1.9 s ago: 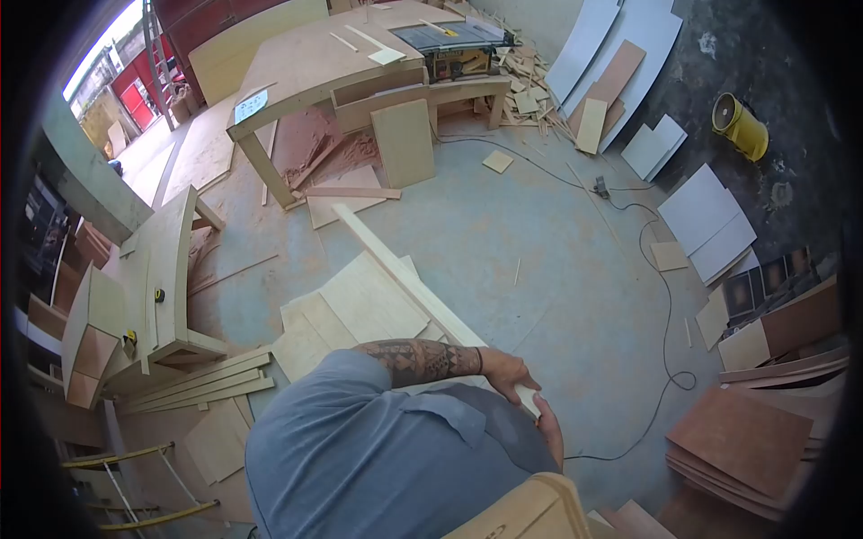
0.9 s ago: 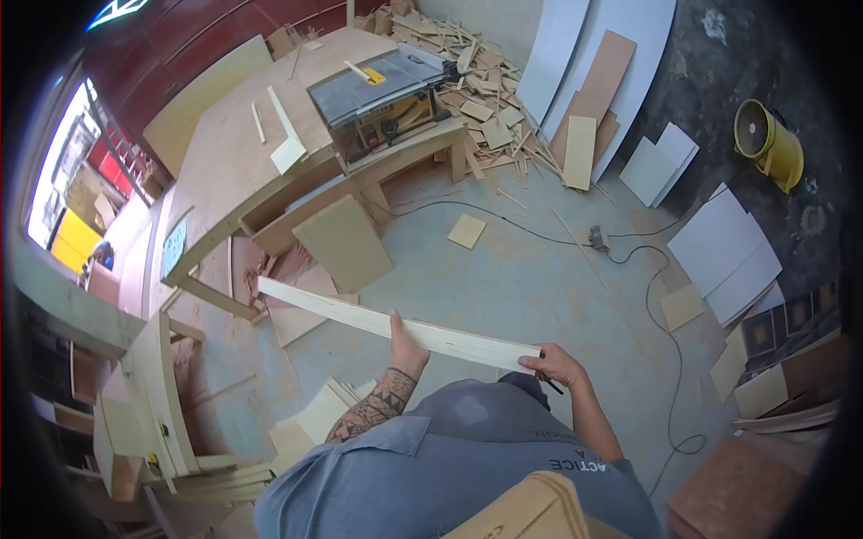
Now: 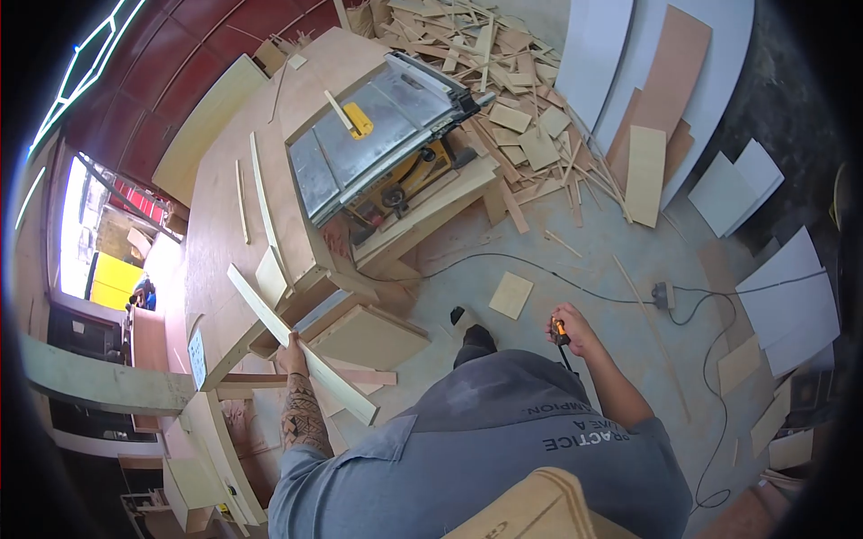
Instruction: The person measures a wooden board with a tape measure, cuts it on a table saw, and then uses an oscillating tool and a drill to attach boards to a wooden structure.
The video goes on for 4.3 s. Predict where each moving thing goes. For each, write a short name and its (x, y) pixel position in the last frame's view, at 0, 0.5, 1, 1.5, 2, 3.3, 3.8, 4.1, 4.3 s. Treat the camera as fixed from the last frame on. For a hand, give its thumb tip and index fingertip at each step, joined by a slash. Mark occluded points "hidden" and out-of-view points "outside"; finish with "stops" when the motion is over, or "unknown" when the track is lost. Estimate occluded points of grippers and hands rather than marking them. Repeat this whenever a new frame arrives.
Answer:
long pale wooden board: (297, 345) (238, 225) stops
yellow and black tape measure: (558, 330) (429, 202) (300, 212) hidden hidden (280, 232) stops
metal table saw rip fence: (431, 78) (431, 78) (431, 78) (431, 78) (425, 76) (353, 89) (318, 112) (310, 116) (317, 114)
left hand: (293, 330)/(292, 341) (291, 223)/(284, 220) (306, 206)/(294, 204) (317, 184)/(299, 180) (440, 73)/(427, 82) (366, 111)/(368, 105) (328, 136)/(332, 132) (319, 144)/(322, 140) (324, 142)/(326, 137)
right hand: (554, 314)/(553, 314) (429, 189)/(430, 190) (447, 176)/(444, 189) (456, 130)/(457, 128) (458, 124)/(461, 128) (390, 98)/(388, 100) (355, 119)/(351, 124) (343, 136)/(340, 141) (347, 130)/(344, 136)

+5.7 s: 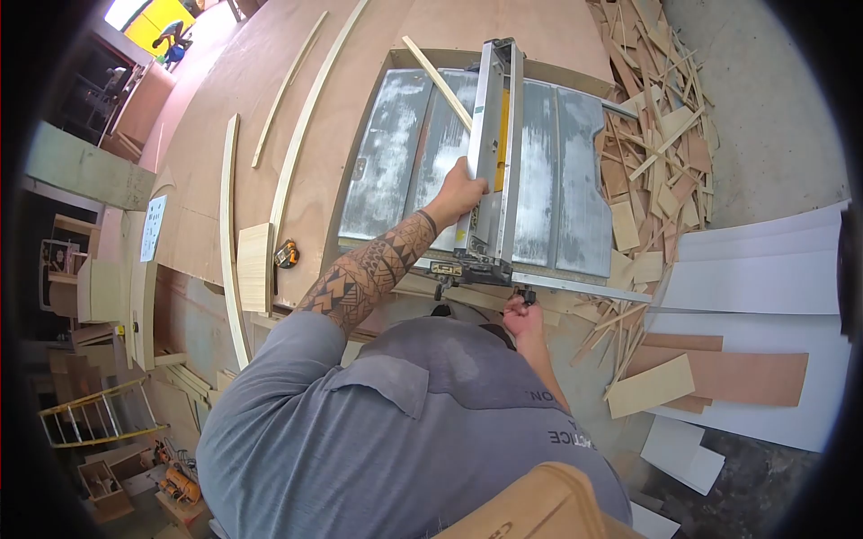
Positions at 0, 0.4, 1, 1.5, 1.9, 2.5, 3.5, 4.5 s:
yellow and black tape measure: (286, 255) (286, 255) (292, 250) (301, 239) (361, 243) (447, 276) (428, 146) (425, 147)
metal table saw rip fence: (494, 155) (521, 168) (528, 179) (519, 165) stops
left hand: (483, 185)/(478, 169) (511, 201)/(495, 172) (301, 257)/(285, 235) (312, 248)/(298, 230) (374, 251)/(369, 236) (454, 292)/(473, 266) (431, 148)/(429, 147) (429, 148)/(427, 147)
right hand: (531, 293)/(524, 290) (539, 292)/(522, 291) (539, 299)/(521, 294) (457, 292)/(446, 297) (488, 289)/(476, 290) (483, 297)/(484, 296) (521, 297)/(525, 297) (522, 298)/(534, 300)

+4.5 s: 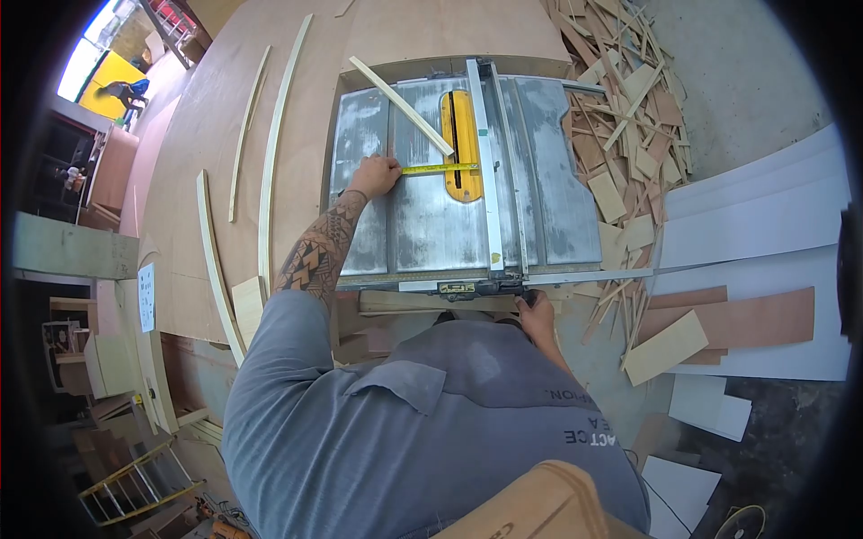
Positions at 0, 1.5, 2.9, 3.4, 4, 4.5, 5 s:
long pale wooden board: (213, 269) (213, 269) (213, 269) (213, 269) (209, 326) (173, 335) (285, 299)
yellow and black tape measure: (394, 171) (394, 170) (399, 347) (198, 321) (212, 306) stops
left hand: (398, 169)/(396, 168) (399, 167)/(396, 168) (399, 342)/(406, 341) (196, 315)/(200, 321) (243, 362)/(241, 365) (232, 371)/(245, 373) (352, 390)/(359, 374)
right hand: (520, 299)/(532, 297) (520, 299)/(529, 297) (577, 267)/(570, 265) (449, 299)/(443, 300) (416, 283)/(410, 278) (413, 281)/(404, 285) (394, 427)/(411, 417)

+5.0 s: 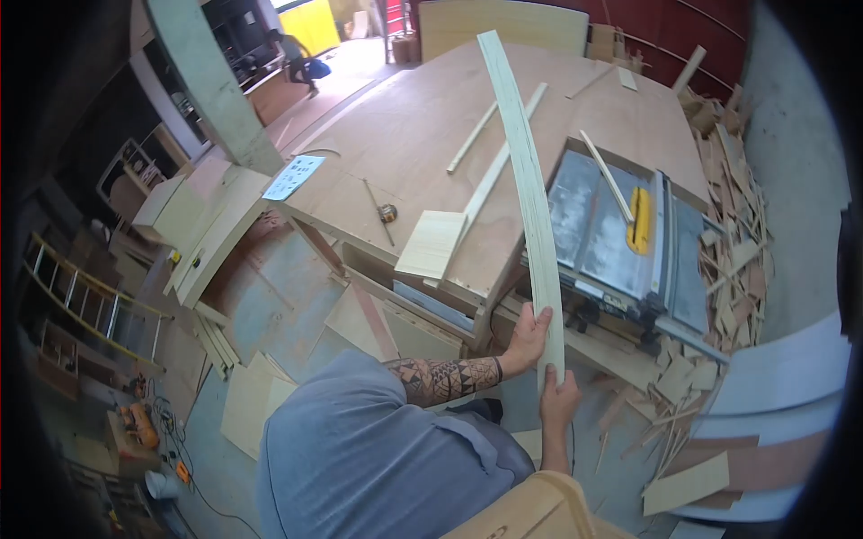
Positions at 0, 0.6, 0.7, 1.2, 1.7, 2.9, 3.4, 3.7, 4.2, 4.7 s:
long pale wooden board: (537, 216) (584, 397) (592, 396) (607, 372) (612, 356) (620, 332) (624, 328) (625, 325) (628, 308) (626, 309)
left hand: (547, 308)/(544, 309) (601, 357)/(598, 330) (606, 345)/(604, 316) (621, 329)/(620, 303) (624, 319)/(621, 294) (632, 283)/(627, 262) (631, 295)/(624, 281) (631, 292)/(627, 278) (637, 275)/(629, 261) (632, 296)/(615, 299)
right hand: (552, 366)/(556, 374) (520, 535)/outside (523, 532)/outside (538, 516)/(526, 531) (546, 510)/(530, 523) (574, 467)/(559, 485) (580, 460)/(564, 474) (583, 452)/(566, 469) (591, 432)/(575, 452) (593, 423)/(575, 443)

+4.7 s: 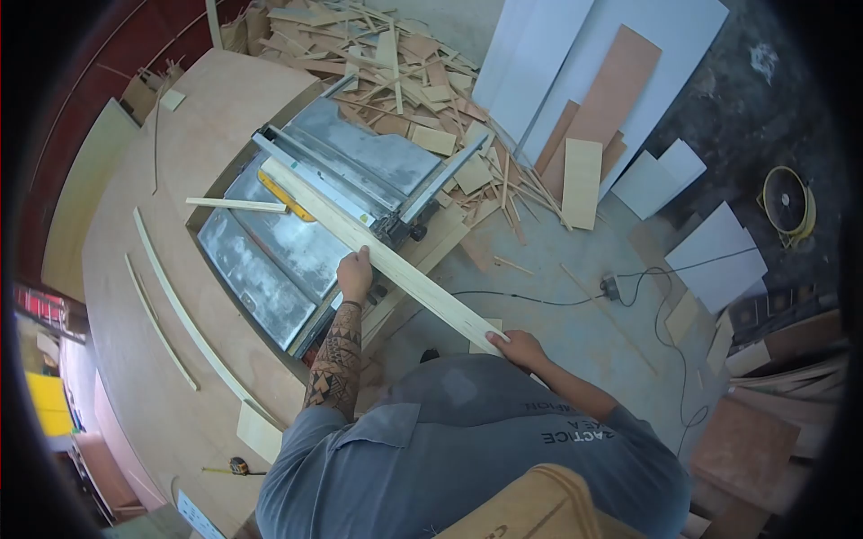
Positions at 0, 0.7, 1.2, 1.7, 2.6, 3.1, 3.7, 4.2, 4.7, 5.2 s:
long pale wooden board: (378, 256) (363, 244) (365, 243) (350, 233) (333, 221) (317, 210) (326, 106) (508, 322) (442, 317) (417, 286)
small reddish wood scrap stick: hidden hidden hidden hidden hidden hidden hidden (587, 302) (539, 345) (504, 323)
left hand: (366, 247)/(362, 264) (341, 229)/(341, 243) (363, 241)/(356, 257) (348, 231)/(343, 245) (348, 234)/(346, 246) (324, 219)/(328, 221) (365, 248)/(340, 220) (388, 305)/(416, 285) (382, 296)/(387, 260) (372, 257)/(366, 264)
right hand: (489, 336)/(503, 348) (461, 312)/(479, 323) (448, 305)/(468, 317) (431, 292)/(451, 304) (409, 271)/(434, 280) (380, 250)/(405, 265) (421, 296)/(429, 274) (554, 328)/(578, 301) (527, 370)/(531, 370) (490, 339)/(502, 346)

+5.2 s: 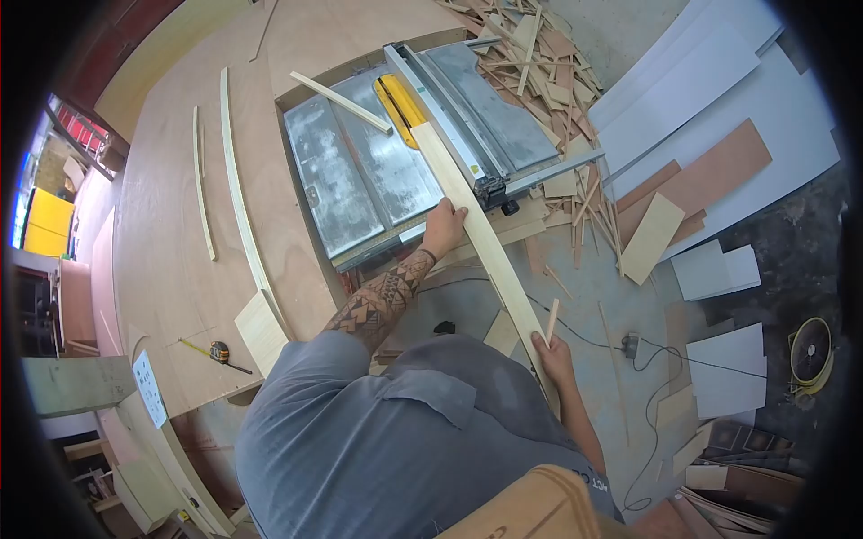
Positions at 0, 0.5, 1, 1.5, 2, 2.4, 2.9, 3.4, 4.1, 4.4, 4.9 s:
long pale wooden board: (492, 256) (484, 238) (481, 233) (481, 232) (475, 218) (473, 215) (469, 203) (466, 198) (457, 184) (452, 179) (448, 172)
small reddish wood scrap stick: (552, 327) (549, 320) (533, 296) hidden hidden hidden hidden hidden hidden hidden hidden
left hand: (464, 208)/(453, 213) (461, 200)/(449, 206) (451, 178)/(439, 186) (448, 176)/(436, 184) (439, 158)/(427, 167) (462, 198)/(449, 209) (444, 168)/(436, 178) (458, 197)/(441, 210) (441, 164)/(426, 174) (436, 154)/(422, 167) (434, 148)/(424, 162)
right hand: (534, 337)/(538, 349) (534, 325)/(538, 336) (522, 301)/(529, 313) (544, 349)/(547, 361) (534, 331)/(540, 342) (533, 324)/(538, 337) (516, 288)/(521, 302) (506, 270)/(513, 288) (488, 233)/(493, 253) (481, 223)/(487, 242) (495, 254)/(502, 268)

